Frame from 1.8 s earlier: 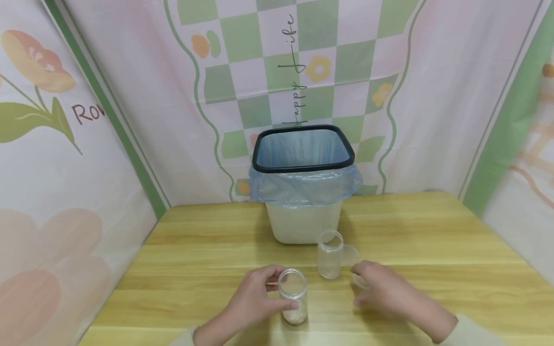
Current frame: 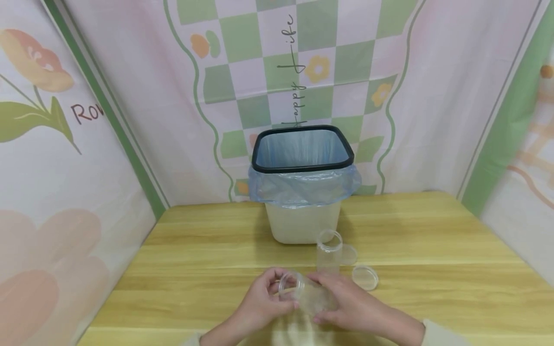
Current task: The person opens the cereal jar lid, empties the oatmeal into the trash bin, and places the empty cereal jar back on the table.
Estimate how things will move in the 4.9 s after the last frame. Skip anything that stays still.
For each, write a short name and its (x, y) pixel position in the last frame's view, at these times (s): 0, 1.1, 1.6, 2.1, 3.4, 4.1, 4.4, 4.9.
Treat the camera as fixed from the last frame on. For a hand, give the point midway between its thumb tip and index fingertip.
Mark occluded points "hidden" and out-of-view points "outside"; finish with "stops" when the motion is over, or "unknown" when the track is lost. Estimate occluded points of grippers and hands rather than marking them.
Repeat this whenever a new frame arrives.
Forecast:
clear plastic cereal jar: (306, 295) (312, 289) (318, 286) (322, 285) (332, 280) (349, 252) (359, 215) (366, 164)
left hand: (307, 291) (302, 275) (285, 232) (278, 185) (282, 159) stops
right hand: (320, 298) (324, 294) (329, 291) (333, 291) (342, 287) (360, 258) (370, 225) (376, 175)

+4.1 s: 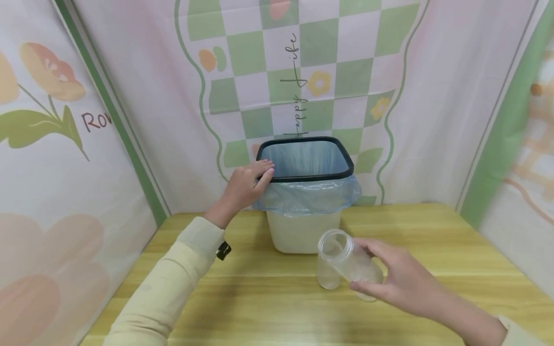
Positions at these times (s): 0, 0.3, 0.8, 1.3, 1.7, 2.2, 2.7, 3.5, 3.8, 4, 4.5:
clear plastic cereal jar: (350, 259) (359, 223) (365, 174) (359, 142) (344, 127) (331, 134) (328, 143) (331, 146) (328, 144) (326, 144) (321, 144)
right hand: (360, 265) (369, 233) (375, 185) (372, 150) (362, 135) (353, 132) (349, 133) (340, 138) (336, 141) (332, 142) (322, 145)

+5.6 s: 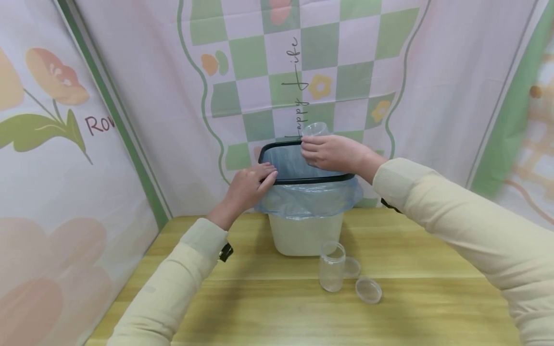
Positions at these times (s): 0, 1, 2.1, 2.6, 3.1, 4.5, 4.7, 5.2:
clear plastic cereal jar: (316, 145) (313, 144) (312, 141) (314, 142) (316, 140) (328, 134) (335, 132) (351, 137)
right hand: (325, 153) (322, 148) (319, 144) (320, 150) (321, 147) (349, 135) (354, 135) (365, 145)

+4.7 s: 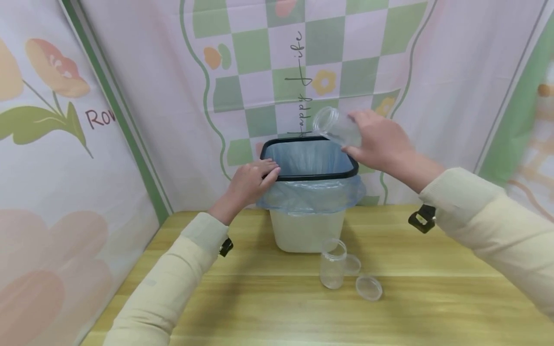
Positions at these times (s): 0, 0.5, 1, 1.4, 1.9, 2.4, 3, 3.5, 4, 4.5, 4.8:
clear plastic cereal jar: (339, 129) (356, 134) (374, 152) (378, 175) (368, 207) (358, 236) (333, 269) (319, 288) (316, 291) stops
right hand: (358, 132) (370, 143) (385, 165) (384, 185) (375, 212) (365, 239) (341, 275) (327, 292) stops

